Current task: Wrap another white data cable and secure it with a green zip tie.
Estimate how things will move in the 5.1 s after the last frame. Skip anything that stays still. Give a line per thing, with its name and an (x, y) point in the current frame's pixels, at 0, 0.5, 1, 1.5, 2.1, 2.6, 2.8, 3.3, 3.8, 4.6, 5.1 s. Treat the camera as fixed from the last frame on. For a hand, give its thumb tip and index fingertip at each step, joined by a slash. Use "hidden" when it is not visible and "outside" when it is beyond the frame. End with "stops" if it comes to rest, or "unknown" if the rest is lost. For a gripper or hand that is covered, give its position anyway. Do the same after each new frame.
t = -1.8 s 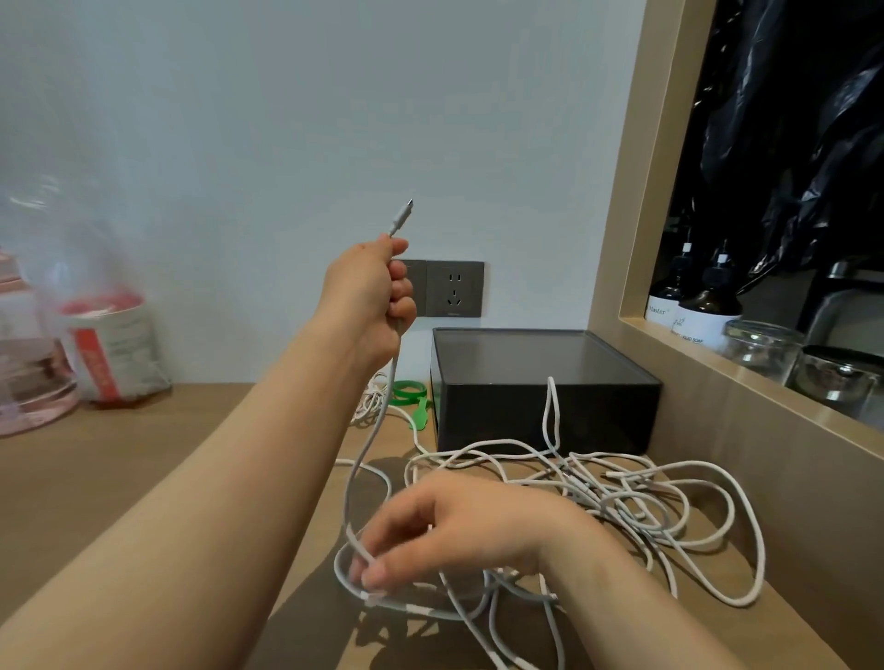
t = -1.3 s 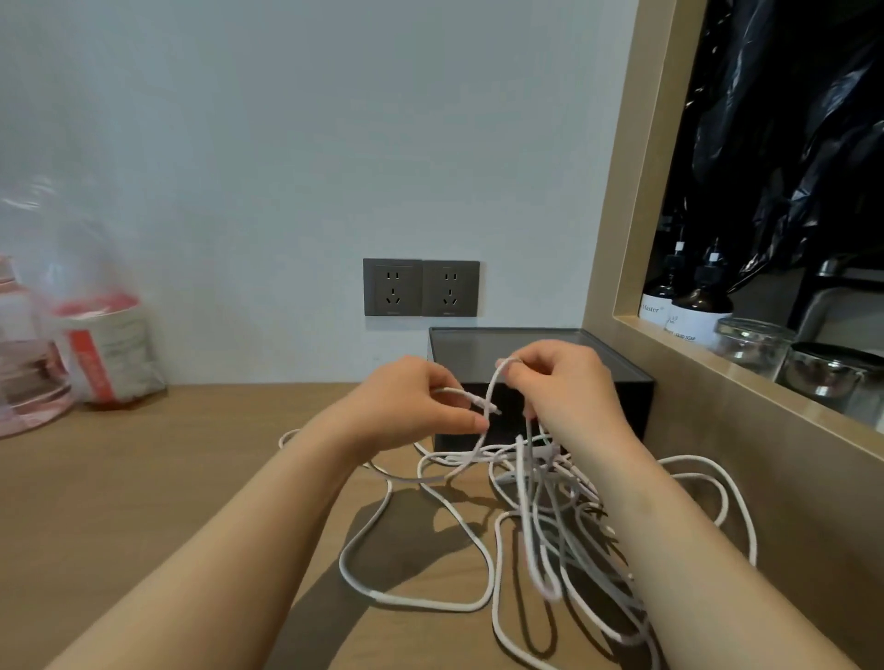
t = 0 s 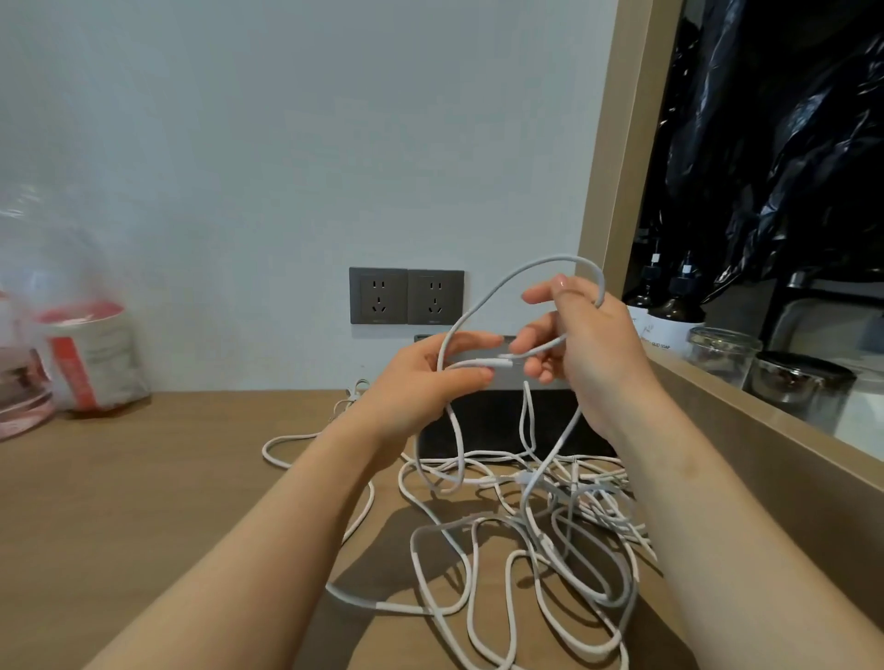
white data cable: (532, 265) (456, 332) (465, 304) (499, 331) (439, 262) (426, 268) (450, 372) (422, 424) (358, 546) (373, 460) (434, 430)
left hand: (491, 368)/(505, 345) (449, 344)/(453, 350) (440, 317)/(439, 325) (496, 351)/(493, 353) (433, 288)/(437, 282) (416, 291)/(418, 286) (453, 397)/(441, 373) (409, 418)/(404, 402) (340, 388)/(340, 375) (326, 350)/(329, 340) (390, 382)/(397, 385)
right hand: (557, 274)/(525, 296) (473, 404)/(509, 376) (537, 284)/(524, 310) (526, 274)/(501, 302) (466, 415)/(470, 400) (546, 241)/(549, 268) (601, 380)/(554, 341) (445, 381)/(421, 383) (482, 403)/(491, 400) (348, 487)/(347, 492) (451, 419)/(469, 446)

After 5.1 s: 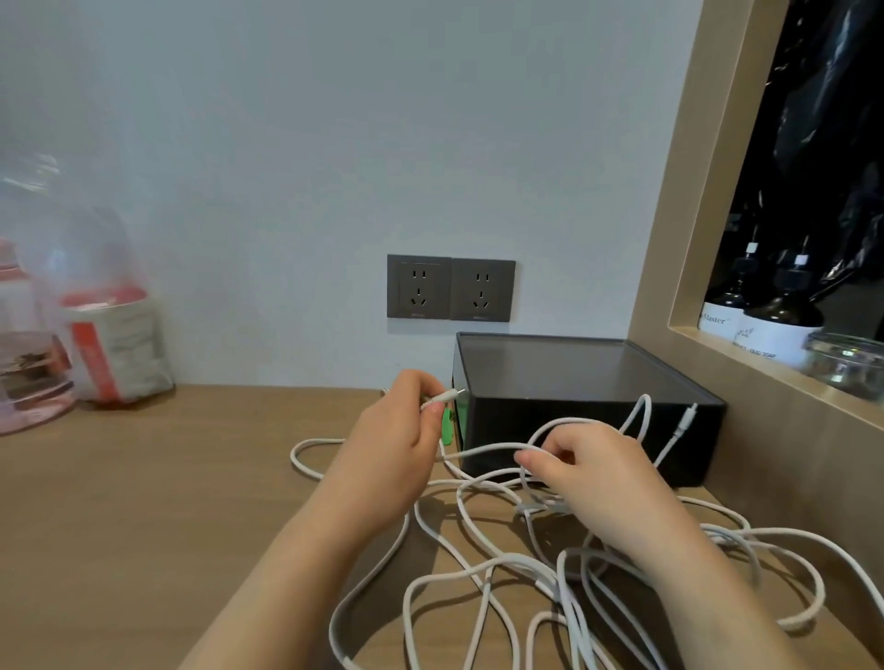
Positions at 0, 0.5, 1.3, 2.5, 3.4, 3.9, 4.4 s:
white data cable: (490, 448) (506, 447) (473, 390) (434, 482) (455, 480) (479, 447) (443, 399)
left hand: (439, 387)/(447, 391) (465, 413)/(464, 415) (424, 408)/(428, 445) (348, 375)/(360, 380) (405, 383)/(412, 397) (486, 466)/(485, 483) (414, 406)/(412, 418)
right hand: (510, 435)/(533, 469) (525, 432)/(537, 458) (516, 423)/(502, 410) (487, 467)/(514, 485) (523, 447)/(520, 478) (515, 420)/(498, 421) (513, 430)/(505, 447)

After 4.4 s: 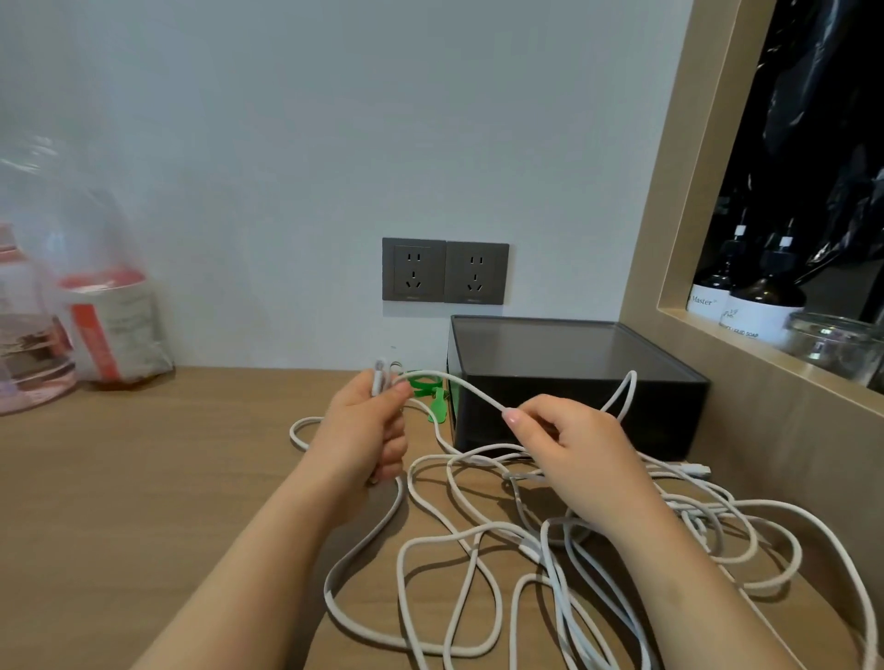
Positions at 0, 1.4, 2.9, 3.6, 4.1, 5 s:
white data cable: (435, 376) (421, 429) (474, 330) (445, 285) (419, 376) (367, 403)
left hand: (407, 383)/(405, 393) (356, 353)/(357, 370) (482, 331)/(481, 318) (458, 287)/(450, 279) (447, 391)/(441, 383) (386, 362)/(373, 385)
right hand: (502, 405)/(494, 421) (545, 379)/(559, 394) (603, 401)/(601, 414) (749, 240)/(734, 273) (683, 349)/(655, 315) (460, 431)/(443, 441)

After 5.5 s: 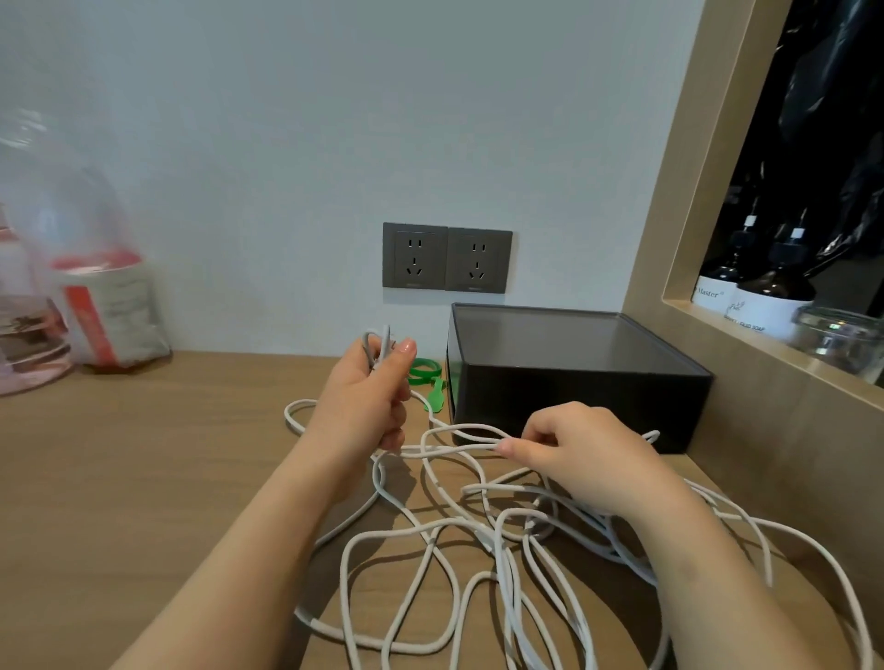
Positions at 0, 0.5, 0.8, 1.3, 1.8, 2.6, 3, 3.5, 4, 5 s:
white data cable: (380, 362) (437, 409) (435, 407) (398, 380) (415, 388) (358, 399) (332, 382) (445, 413) (402, 389) (382, 363)
left hand: (409, 339)/(403, 363) (481, 454)/(465, 415) (452, 410)/(455, 421) (426, 381)/(421, 392) (406, 340)/(430, 405) (328, 337)/(365, 361) (314, 329)/(351, 357) (471, 425)/(460, 422) (419, 382)/(421, 392) (419, 349)/(403, 370)
right hand: (489, 436)/(513, 457) (492, 392)/(485, 413) (501, 403)/(490, 425) (510, 402)/(497, 429) (471, 397)/(453, 387) (421, 456)/(382, 427) (447, 446)/(457, 463) (491, 402)/(488, 428) (508, 387)/(514, 404) (427, 437)/(390, 415)

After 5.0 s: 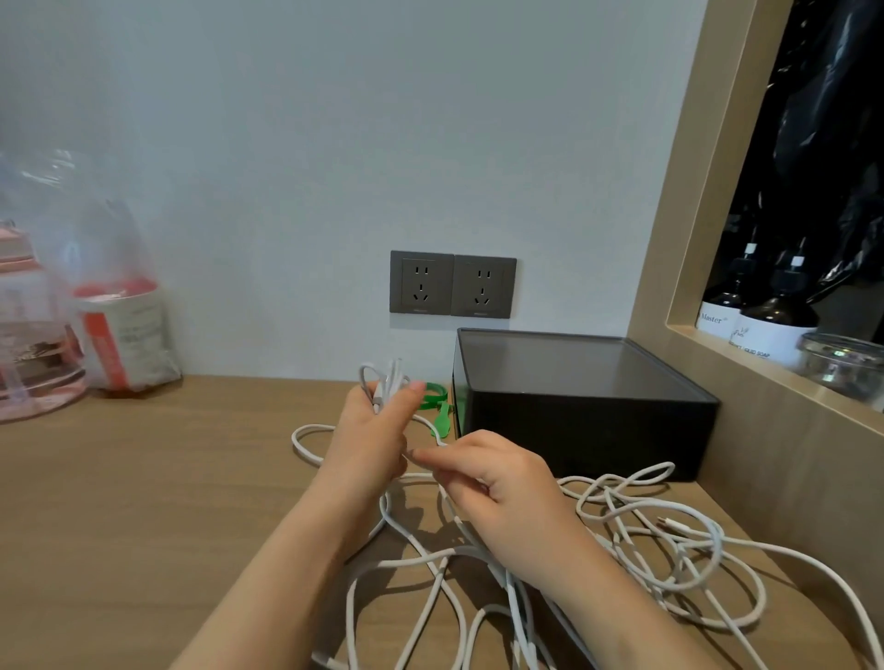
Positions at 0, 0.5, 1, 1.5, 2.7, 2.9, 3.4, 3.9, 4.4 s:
white data cable: (389, 390) (394, 397) (355, 407) (423, 415) (363, 410) (339, 400) (353, 406) (346, 410) (356, 390)
green zip tie: (442, 421) (442, 421) (442, 421) (442, 421) (442, 421) (442, 421) (437, 423) (432, 424) (470, 407)
left hand: (425, 376)/(410, 396) (420, 370)/(420, 406) (364, 371)/(376, 389) (447, 399)/(442, 417) (390, 403)/(374, 418) (359, 391)/(354, 409) (372, 412)/(363, 411) (361, 422)/(345, 408) (397, 391)/(363, 389)
right hand: (434, 464)/(397, 442) (428, 459)/(412, 439) (448, 475)/(440, 457) (453, 455)/(454, 440) (461, 422)/(439, 413) (441, 398)/(414, 383) (425, 426)/(417, 423) (412, 454)/(413, 451) (488, 402)/(480, 401)

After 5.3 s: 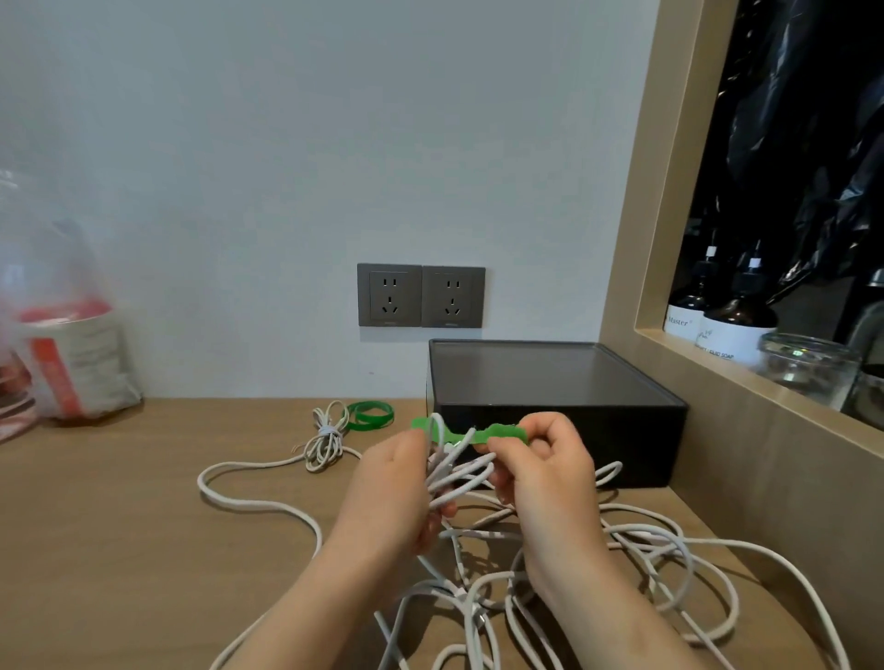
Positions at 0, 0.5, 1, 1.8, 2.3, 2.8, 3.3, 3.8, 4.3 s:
white data cable: (453, 467) (476, 454) (504, 479) (447, 422) (449, 426) (443, 426) (459, 422) (450, 426) (444, 414)
green zip tie: (472, 434) (468, 431) (463, 428) (487, 414) (480, 442) (495, 439) (441, 383) (463, 432) (507, 440)
left hand: (416, 432)/(444, 465) (442, 420)/(435, 420) (549, 509)/(533, 446) (431, 417)/(431, 424) (432, 418)/(456, 414) (426, 420)/(449, 420) (440, 420)/(475, 428) (426, 414)/(449, 424) (417, 403)/(436, 411)
right hand: (489, 439)/(500, 429) (459, 418)/(444, 446) (521, 425)/(508, 441) (531, 400)/(495, 418) (510, 411)/(488, 423) (509, 419)/(500, 403) (465, 439)/(457, 427) (470, 441)/(460, 433) (526, 449)/(522, 434)

